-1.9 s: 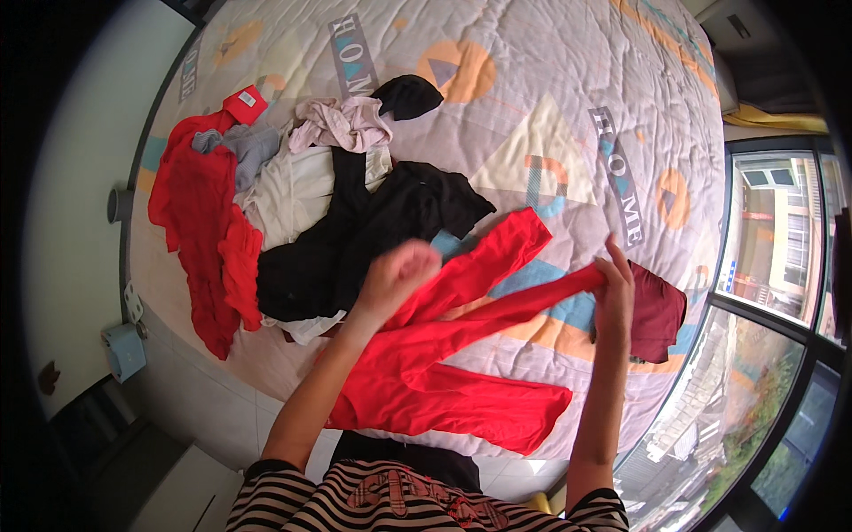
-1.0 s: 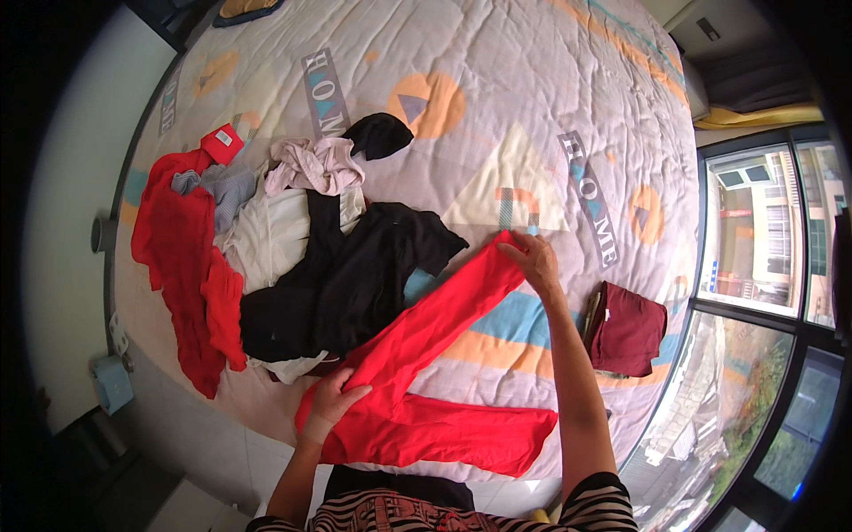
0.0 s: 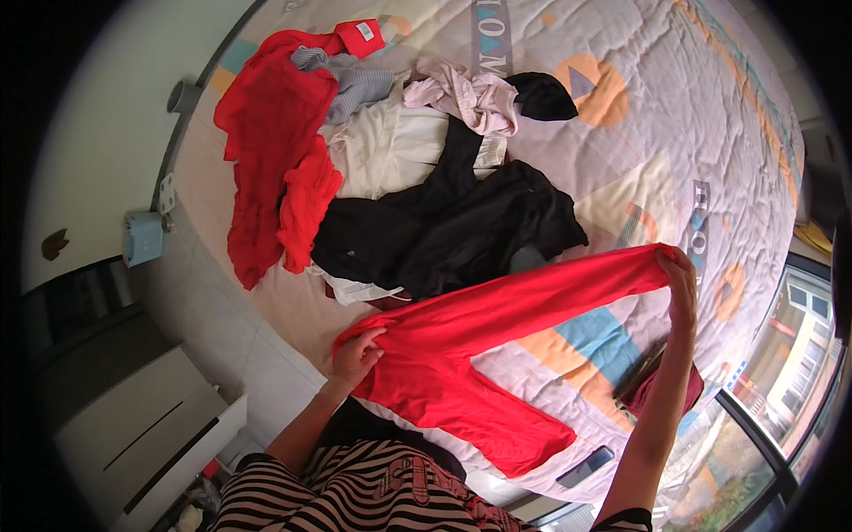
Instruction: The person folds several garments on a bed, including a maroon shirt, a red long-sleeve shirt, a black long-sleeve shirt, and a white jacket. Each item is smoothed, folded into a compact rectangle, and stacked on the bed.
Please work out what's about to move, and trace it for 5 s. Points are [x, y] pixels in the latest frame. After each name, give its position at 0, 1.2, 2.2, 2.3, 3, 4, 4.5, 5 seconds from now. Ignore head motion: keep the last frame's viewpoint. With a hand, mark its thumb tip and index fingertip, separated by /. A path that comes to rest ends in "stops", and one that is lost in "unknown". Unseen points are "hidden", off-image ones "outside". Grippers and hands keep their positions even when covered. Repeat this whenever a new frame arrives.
red long-sleeve shirt: [439, 359] [458, 366] [444, 361] [442, 360] [444, 382] [485, 409] [493, 407] [500, 407]
left hand: [381, 354]/[382, 333] [459, 338]/[467, 323] [506, 292]/[519, 249] [507, 295]/[522, 251] [369, 319]/[387, 306] [428, 416]/[434, 393] [465, 389]/[481, 369] [486, 414]/[508, 405]
right hand: [657, 252]/[651, 252] [640, 229]/[644, 240] [542, 280]/[558, 261] [538, 278]/[553, 257] [391, 402]/[390, 394] [465, 405]/[438, 381] [461, 417]/[466, 411] [528, 442]/[547, 446]

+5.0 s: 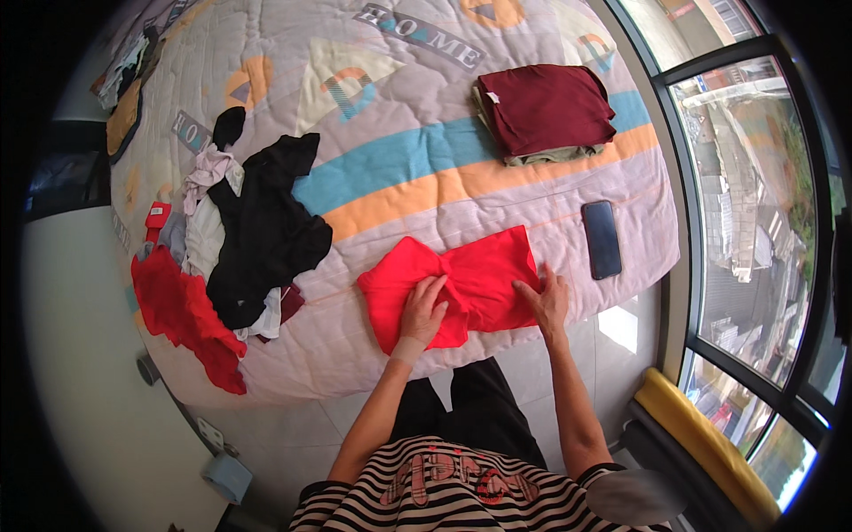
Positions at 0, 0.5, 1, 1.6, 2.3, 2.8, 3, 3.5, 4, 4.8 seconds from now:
red long-sleeve shirt: [453, 285] [412, 293] [414, 304] [412, 306] [406, 314] [402, 307] [395, 301] [563, 82] [539, 93] [547, 92]
black long-sleeve shirt: [266, 226] [266, 226] [266, 226] [266, 226] [266, 226] [266, 226] [266, 226] [266, 226] [266, 226] [336, 262]
left hand: [445, 301]/[446, 276] [350, 302]/[373, 287] [408, 279]/[396, 258] [402, 257]/[393, 246] [429, 267]/[417, 254] [378, 279]/[350, 257] [375, 303]/[360, 286] [383, 326]/[386, 316] [364, 322]/[370, 315] [480, 352]/[472, 342]
right hand: [522, 283]/[547, 268] [384, 342]/[387, 315] [423, 337]/[424, 328] [448, 344]/[451, 330] [418, 318]/[432, 306] [419, 294]/[413, 301] [406, 289]/[403, 288] [582, 98]/[579, 93] [551, 82]/[562, 70] [459, 265]/[432, 277]

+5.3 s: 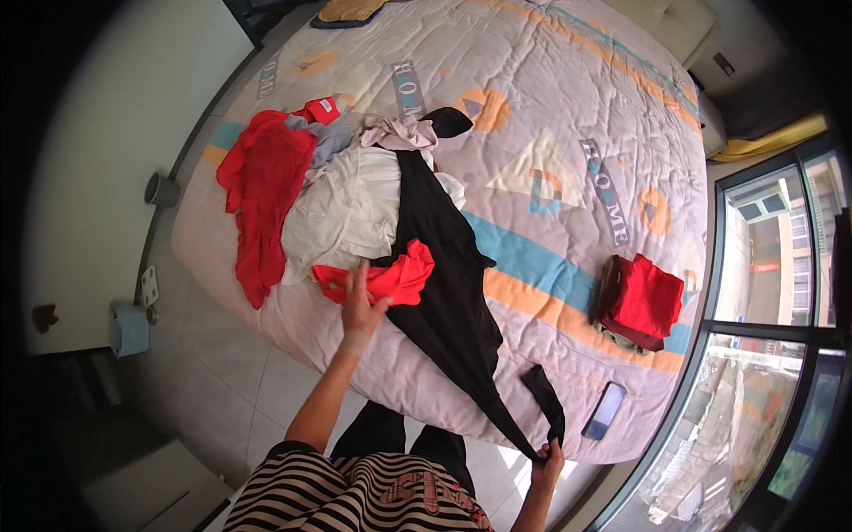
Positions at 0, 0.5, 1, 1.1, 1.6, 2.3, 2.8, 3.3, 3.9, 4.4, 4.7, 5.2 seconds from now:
black long-sleeve shirt: [446, 295] [405, 301] [431, 302] [432, 301] [414, 277] [412, 345] [428, 353] [412, 346] [417, 331] [429, 338] [425, 342] [418, 335]
small bright red garment: [386, 279] [246, 252] [258, 215] stops
left hand: [389, 300]/[366, 261] [228, 264]/[223, 256] [317, 292]/[311, 274] [364, 321]/[353, 310] [298, 341]/[304, 337] [291, 384]/[288, 375] [431, 324]/[427, 317] [317, 355]/[324, 326] [324, 307]/[324, 302] [356, 399]/[351, 387] [338, 410]/[338, 404] [296, 369]/[286, 360]
right hand: [557, 438]/[553, 440] [548, 421]/[546, 429] [603, 381]/[597, 388] [614, 321]/[608, 326] [510, 261]/[518, 244] [496, 429]/[505, 429] [492, 449]/[502, 442] [472, 458]/[469, 444] [483, 427]/[493, 419] [467, 424]/[472, 417] [529, 385]/[519, 383] [545, 338]/[532, 334]

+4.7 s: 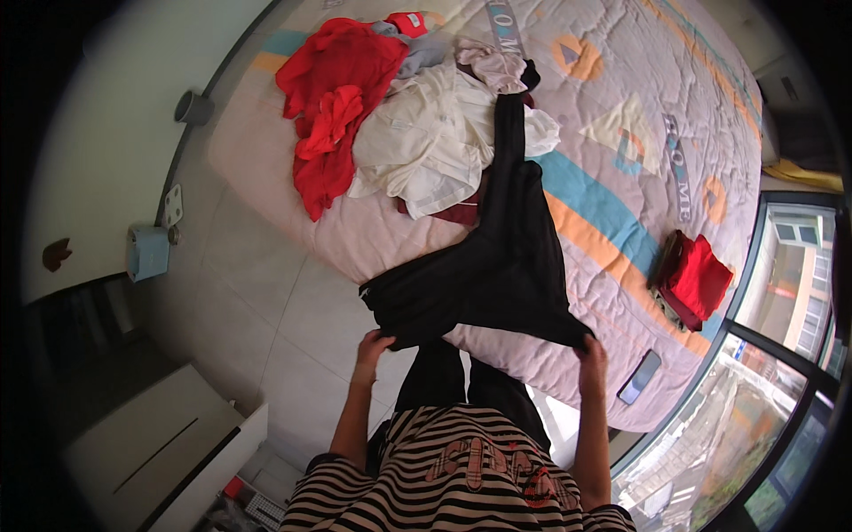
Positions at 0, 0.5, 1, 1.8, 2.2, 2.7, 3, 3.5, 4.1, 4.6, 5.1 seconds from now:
black long-sleeve shirt: [493, 277] [496, 268] [477, 268] [477, 255] [484, 261] [634, 122] [773, 117] [776, 180] [732, 250] [529, 290] [521, 316]
left hand: [390, 338]/[388, 332] [353, 290]/[341, 280] [359, 241]/[354, 248] [377, 273]/[364, 261] [376, 265]/[378, 261] [200, 56]/[212, 42] unknown
right hand: [590, 337]/[580, 334] [617, 293]/[604, 287] [632, 287]/[641, 269] [653, 279]/[646, 273] [661, 274]/[655, 266] unknown

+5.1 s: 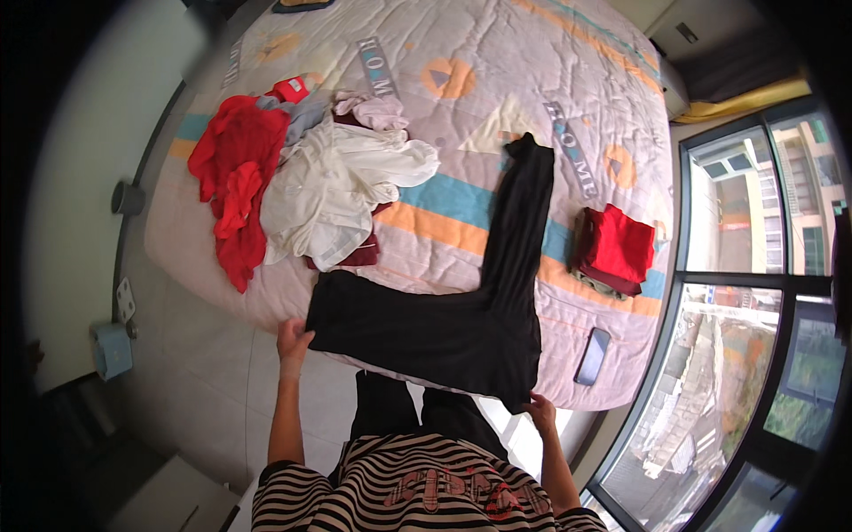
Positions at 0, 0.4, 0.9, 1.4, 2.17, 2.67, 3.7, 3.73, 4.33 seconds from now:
black long-sleeve shirt: [453, 335] [447, 334] [433, 336] [453, 336] [497, 289] [567, 200] [537, 233] [536, 235] [528, 247]
left hand: [311, 329]/[304, 322] [342, 287]/[334, 279] [325, 285]/[317, 282] [343, 298]/[342, 292] [508, 160]/[501, 148] [531, 118]/[531, 113] [560, 123]/[561, 119] [560, 123]/[563, 119] [559, 135]/[561, 121]
right hand: [524, 406]/[532, 394] [528, 376]/[531, 366] [478, 359]/[479, 345] [498, 314]/[501, 304] [554, 161]/[551, 161] [596, 150]/[600, 137] [572, 139]/[568, 122] [571, 137]/[567, 121] [563, 139]/[563, 123]

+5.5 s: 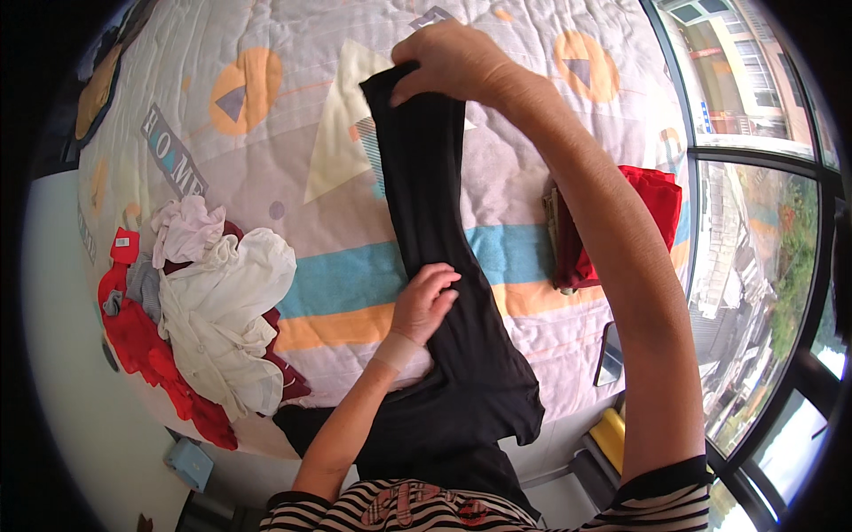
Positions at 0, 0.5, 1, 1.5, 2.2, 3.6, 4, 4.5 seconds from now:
black long-sleeve shirt: [466, 372] [460, 389] [448, 396] [451, 403] [448, 419] [369, 425] [364, 411] [366, 410]
left hand: [462, 290]/[466, 275] [438, 257]/[442, 239] [399, 275]/[401, 262] [441, 344]/[444, 331] [430, 386]/[436, 371] [361, 437]/[370, 421] [350, 445]/[342, 430] [319, 427]/[305, 422]
right hand: [397, 93]/[403, 65] [450, 270]/[457, 241] [464, 352]/[463, 339] [441, 264]/[432, 239] [485, 451]/[485, 449] [416, 464]/[414, 443] [390, 426]/[380, 399] [372, 427]/[377, 406]

